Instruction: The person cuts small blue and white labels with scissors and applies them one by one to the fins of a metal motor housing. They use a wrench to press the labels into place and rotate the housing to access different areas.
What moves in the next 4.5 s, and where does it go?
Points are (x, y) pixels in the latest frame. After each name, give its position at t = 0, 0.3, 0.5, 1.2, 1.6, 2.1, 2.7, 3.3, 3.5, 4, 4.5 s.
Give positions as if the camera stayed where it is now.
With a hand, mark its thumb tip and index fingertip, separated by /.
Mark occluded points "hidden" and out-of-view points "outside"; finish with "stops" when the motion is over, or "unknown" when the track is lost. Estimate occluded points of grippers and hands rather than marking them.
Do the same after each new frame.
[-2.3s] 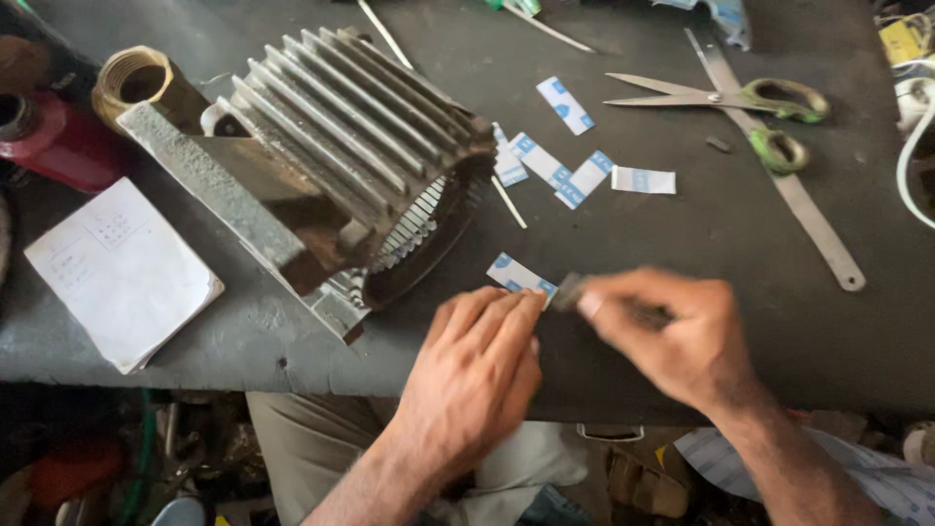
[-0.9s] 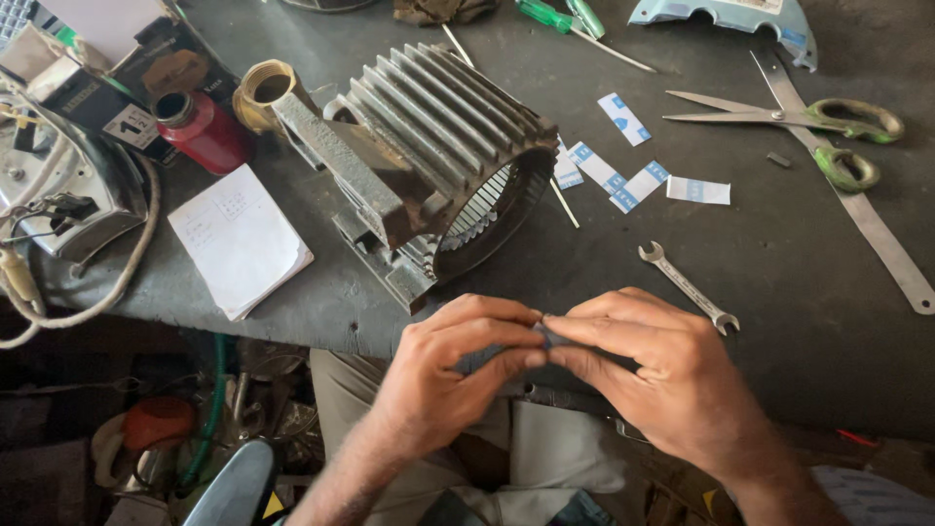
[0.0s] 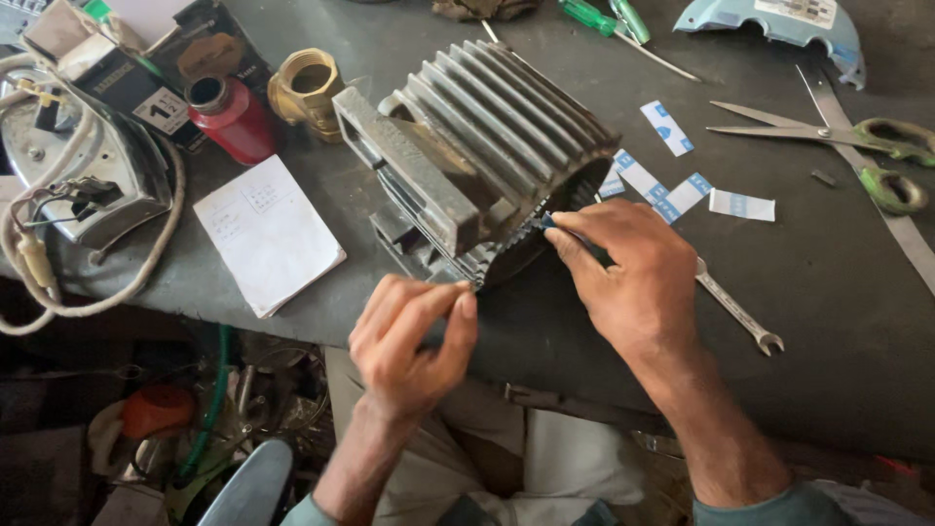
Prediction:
left hand: (468, 288)/(462, 283) (454, 293)/(450, 281) (452, 291)/(448, 279) (453, 295)/(448, 280) (450, 293)/(448, 277) (450, 291)/(451, 276) (457, 299)/(458, 283) (452, 301)/(455, 283) stops
right hand: (549, 234)/(558, 213) (545, 229)/(548, 212) (544, 226)/(547, 210) (540, 218)/(550, 205) (524, 224)/(539, 207) (547, 249)/(563, 221) (542, 236)/(553, 226) (541, 235)/(557, 202) (539, 228)/(551, 208) stops

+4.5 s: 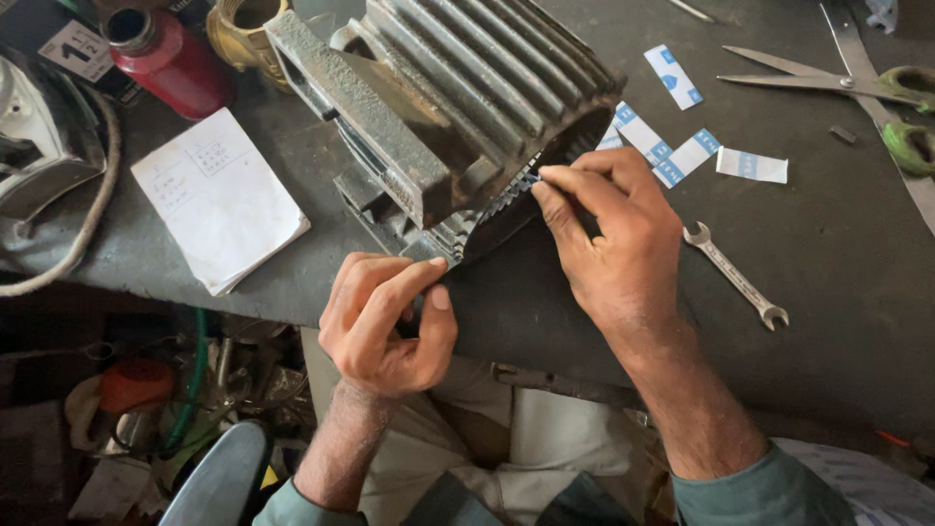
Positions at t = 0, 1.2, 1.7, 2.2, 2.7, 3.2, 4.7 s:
finned metal motor housing: (450, 110) (450, 110) (458, 125) (536, 163) (540, 176) (537, 133) (562, 154)
small green tester screwdriver: outside outside outside outside outside (832, 158) (510, 309)
left hand: (433, 282)/(435, 259) (429, 281)/(432, 260) (371, 182)/(366, 133) (776, 387)/(600, 270) (438, 442)/(392, 385) (465, 70)/(445, 13) (450, 93)/(447, 82)
right hand: (534, 191)/(546, 170) (531, 187)/(547, 169) (361, 386)/(536, 197) outside outside (810, 214)/(815, 134) (491, 316)/(502, 259)

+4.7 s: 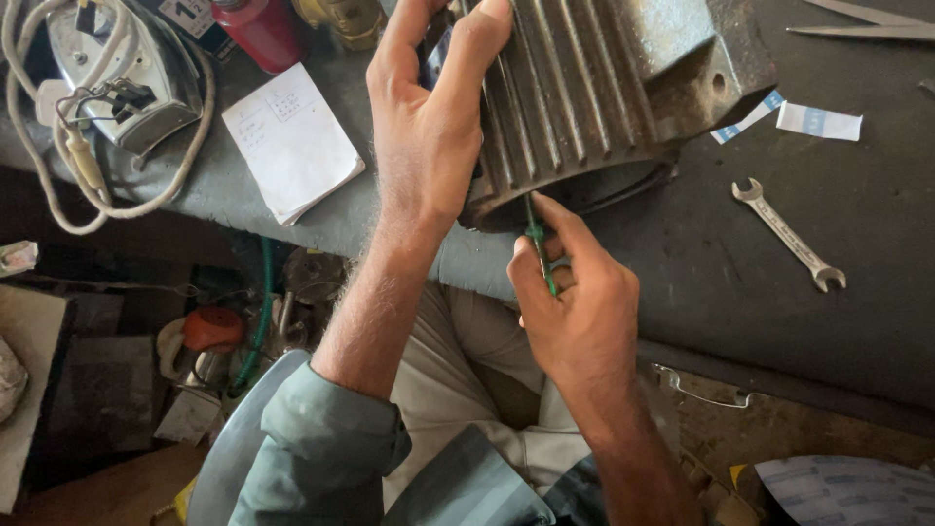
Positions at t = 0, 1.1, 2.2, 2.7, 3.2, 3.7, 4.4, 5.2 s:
finned metal motor housing: (592, 80) (603, 79) (607, 71) (564, 89) (520, 107) (527, 60) (561, 108) (575, 107)
small green tester screwdriver: (538, 238) (567, 208) hidden (818, 193) stops
left hand: (487, 14)/(487, 12) (502, 14)/(497, 6) (452, 57)/(471, 17) outside outside outside (487, 66)/(497, 64) (495, 62)/(493, 88)
right hand: (520, 246)/(534, 196) (560, 226)/(562, 186) (837, 88)/(868, 37) (729, 48)/outside (631, 239)/(669, 137) (497, 250)/(510, 190) (586, 171)/(598, 157) (593, 178)/(600, 163)

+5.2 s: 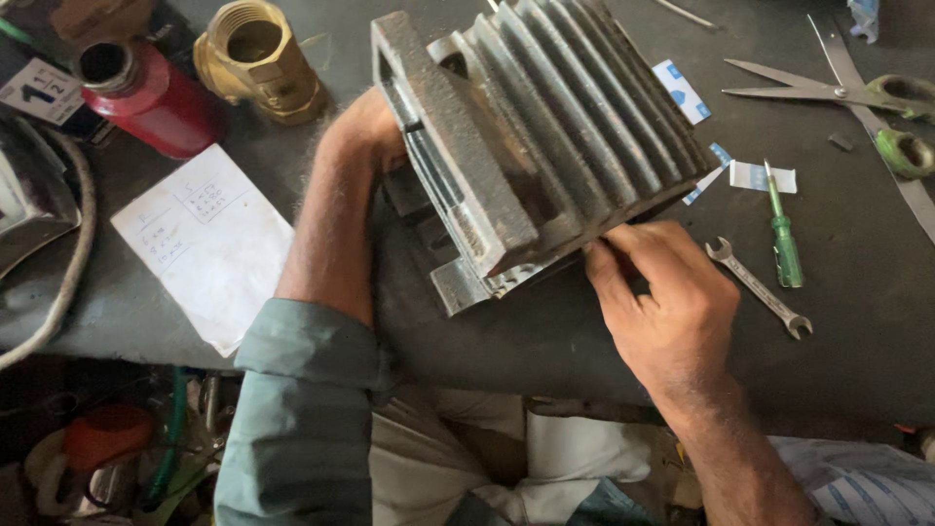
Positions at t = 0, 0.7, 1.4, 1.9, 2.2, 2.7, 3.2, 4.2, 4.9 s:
finned metal motor housing: (538, 146) (518, 138) (518, 141) (532, 148) (495, 220) (603, 176) (588, 175) (557, 154) (472, 131)
left hand: (439, 98)/(438, 125) (418, 128)/(415, 130) (413, 122)/(414, 125) (340, 19)/(434, 37) (362, 276)/(340, 194) (714, 468)/(607, 350) (519, 443)/(470, 380) (873, 389)/(615, 259) (612, 220)/(286, 141)
right hand: (597, 241)/(607, 228) (602, 236)/(615, 222) (612, 234)/(624, 223) (657, 301)/(804, 169) (649, 198)/(641, 82) outside/(663, 14) (875, 71)/(693, 104) (831, 56)/(625, 154) (608, 212)/(580, 156)

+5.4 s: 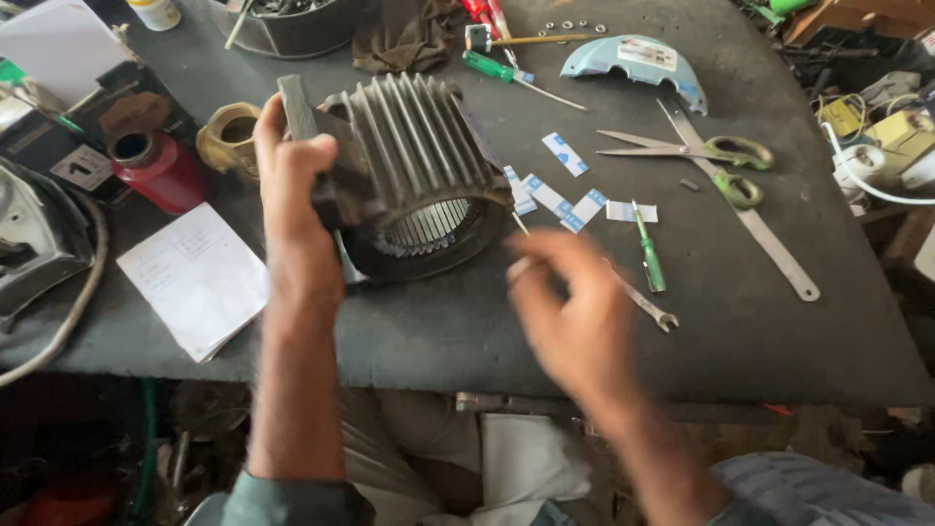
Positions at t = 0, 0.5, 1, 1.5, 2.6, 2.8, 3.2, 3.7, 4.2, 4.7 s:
finned metal motor housing: (402, 175) (397, 190) (386, 189) stops
blue and white paper label: (546, 196) (549, 193) (540, 304) (570, 297) (581, 300) (580, 301) (578, 302) (557, 297) (549, 323) (553, 328)
left hand: (316, 147)/(299, 87) (328, 156)/(290, 114) (462, 390)/(449, 352) (540, 315)/(539, 300) (537, 309)/(546, 303) (538, 307)/(546, 300) (539, 311)/(546, 309) (547, 320)/(542, 300) (541, 314)/(539, 304) (552, 332)/(549, 310)
right hand: (523, 274)/(520, 245) (560, 207)/(523, 167) (580, 331)/(582, 324) (564, 314)/(561, 282) (565, 307)/(562, 293) (562, 308)/(559, 295) (560, 310)/(557, 293) (567, 304)/(575, 298) (562, 311)/(556, 303) (562, 319)/(558, 311)

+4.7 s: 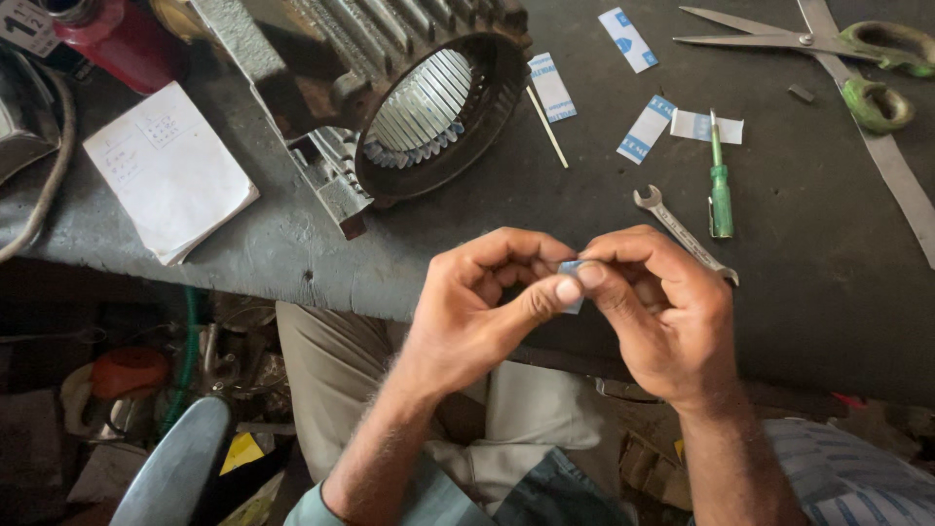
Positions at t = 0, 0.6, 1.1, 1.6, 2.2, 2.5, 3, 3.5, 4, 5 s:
small steel wrench: (685, 235) (685, 235) (685, 235) (685, 235) (685, 235) (685, 235) (685, 235) (685, 235) (685, 235) (612, 256)
blue and white paper label: (571, 286) (575, 291) (613, 257) (611, 267) (608, 262) (577, 257) (575, 278) (569, 304) (563, 300) (526, 226)
left hand: (571, 290)/(573, 262) (569, 274)/(567, 257) (559, 269)/(569, 253) (563, 273)/(572, 263) (569, 265)/(574, 261) (559, 259)/(557, 255) (559, 273)/(553, 261) (564, 286)/(563, 270) (567, 273)/(566, 267) (540, 320)/(548, 248)
right hand: (589, 274)/(586, 264) (578, 282)/(583, 270) (600, 263)/(616, 251) (597, 269)/(611, 260) (590, 270)/(597, 246) (585, 271)/(598, 267) (591, 275)/(586, 259) (586, 282)/(587, 271) (589, 277)/(584, 261) (587, 259)/(598, 247)

